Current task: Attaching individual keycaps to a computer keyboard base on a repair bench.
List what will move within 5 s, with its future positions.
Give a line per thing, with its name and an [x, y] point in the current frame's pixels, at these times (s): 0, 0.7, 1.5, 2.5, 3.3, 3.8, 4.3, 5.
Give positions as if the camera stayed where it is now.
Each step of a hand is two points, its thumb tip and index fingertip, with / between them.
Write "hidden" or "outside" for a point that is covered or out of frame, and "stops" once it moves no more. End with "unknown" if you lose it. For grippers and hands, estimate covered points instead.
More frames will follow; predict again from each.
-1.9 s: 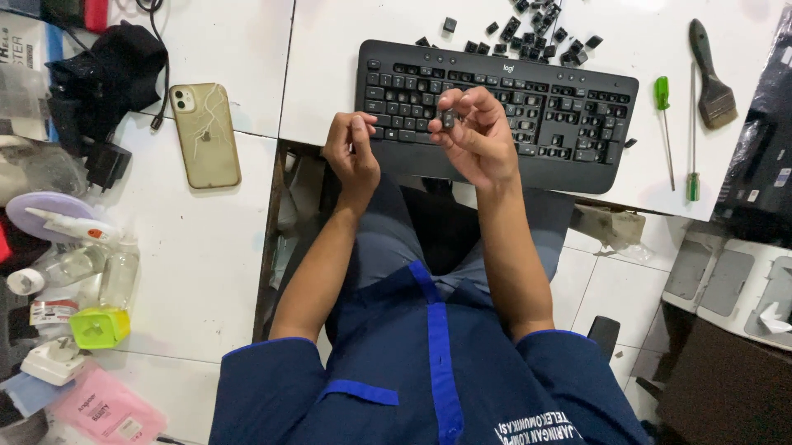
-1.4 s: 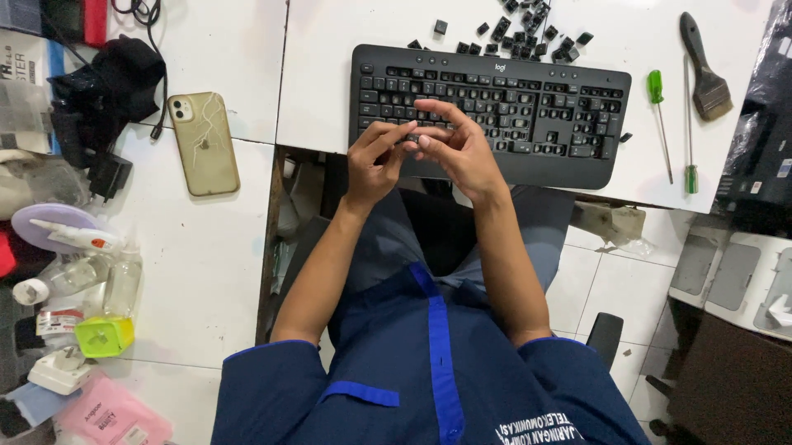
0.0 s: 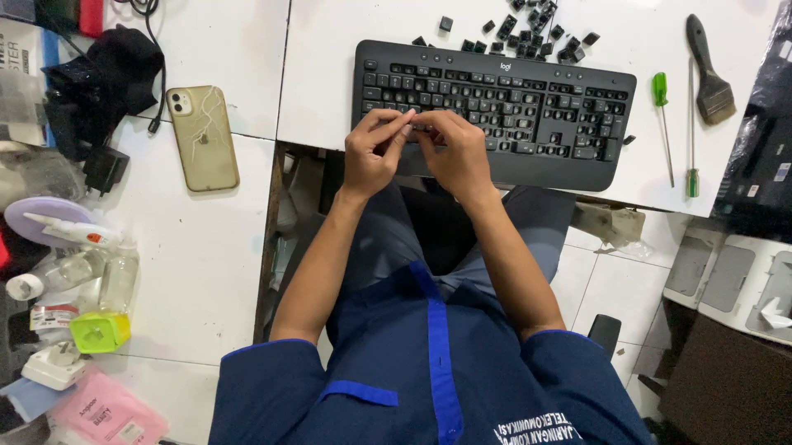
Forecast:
small black keycap: [412, 125] [409, 68] hidden hidden hidden hidden hidden [406, 70]
left hand: [408, 125]/[414, 110] [396, 123]/[400, 105] [381, 122]/[388, 109] [383, 123]/[391, 111] [388, 125]/[390, 114] stops
right hand: [421, 132]/[412, 122] [413, 71]/[407, 63] [425, 73]/[418, 77] [422, 68]/[414, 76] [414, 54]/[406, 38] [408, 68]/[416, 58] [417, 68]/[412, 81] [410, 72]/[406, 73]

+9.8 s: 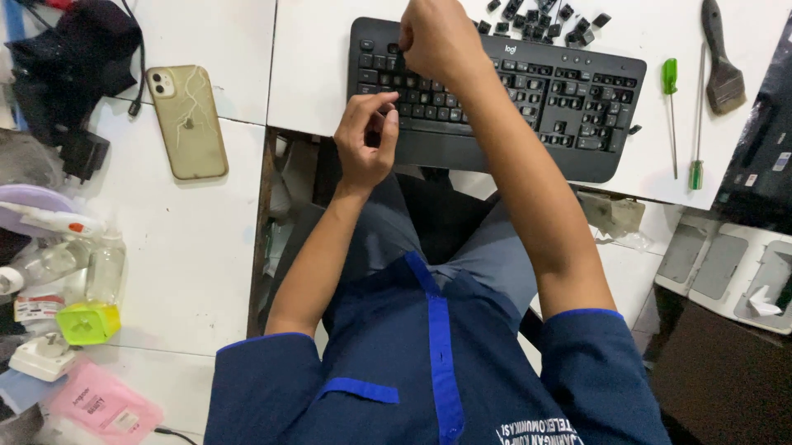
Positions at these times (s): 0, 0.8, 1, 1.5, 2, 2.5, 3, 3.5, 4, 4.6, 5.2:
small black keycap: hidden outside outside outside [392, 94] [392, 94] [393, 46] [391, 46] [392, 49] hidden hidden
left hand: [392, 113]/[397, 98] [393, 113]/[398, 98] [395, 113]/[398, 98] [394, 112]/[399, 97] [385, 101]/[387, 86] [390, 104]/[392, 85] [382, 101]/[381, 84] [385, 103]/[385, 87] [387, 105]/[386, 89] [375, 105]/[375, 91] [358, 101]/[360, 91]
right hand: [416, 42]/[411, 52] outside outside outside [400, 95]/[392, 82] [404, 100]/[395, 89] [400, 47]/[387, 39] [399, 47]/[391, 45] [401, 49]/[389, 41] [409, 47]/[405, 54] [391, 54]/[392, 41]

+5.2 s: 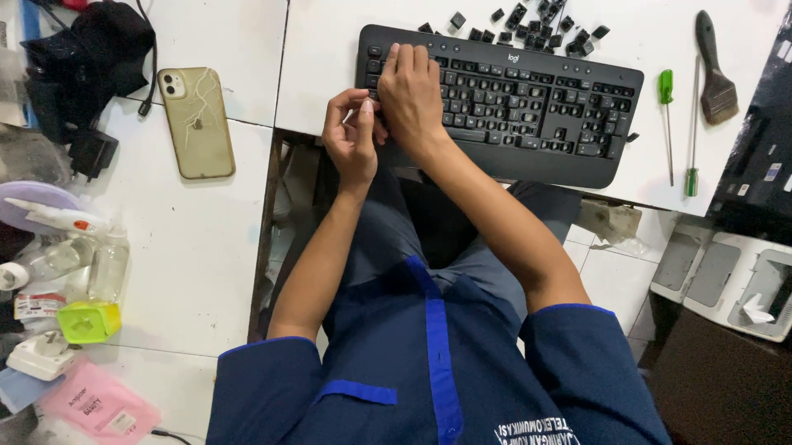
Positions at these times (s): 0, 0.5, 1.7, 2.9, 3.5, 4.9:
small black keycap: hidden hidden [466, 47] [447, 151] [447, 157] [546, 76]
left hand: [366, 105]/[367, 96] [370, 106]/[371, 97] [401, 117]/[404, 106] [448, 148]/[453, 142] [451, 154]/[450, 157] [449, 159]/[449, 139]
right hand: [397, 62]/[398, 49] [434, 17]/[425, 2] [470, 55]/[472, 31] [450, 157]/[447, 141] [448, 160]/[447, 148] [552, 80]/[545, 70]

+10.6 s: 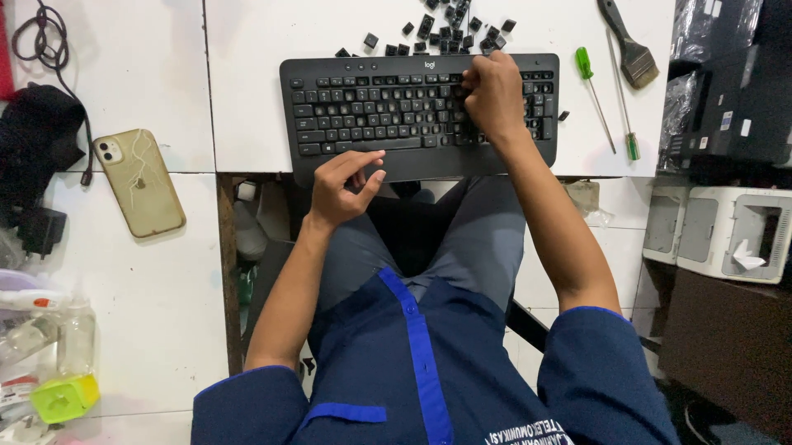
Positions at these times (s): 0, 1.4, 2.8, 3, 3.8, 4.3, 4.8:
small black keycap: hidden hidden hidden hidden hidden [406, 31] [387, 148]
left hand: [381, 171]/[384, 155] [381, 172]/[383, 155] [382, 172]/[384, 155] [382, 173]/[384, 155] [382, 173]/[383, 157] [381, 172]/[381, 155] [376, 161]/[374, 142]
right hand: [479, 84]/[473, 86] [476, 74]/[476, 67] [474, 73]/[467, 78] [479, 75]/[466, 79] [400, 30]/[394, 19] [404, 36]/[406, 29] [390, 150]/[390, 143]

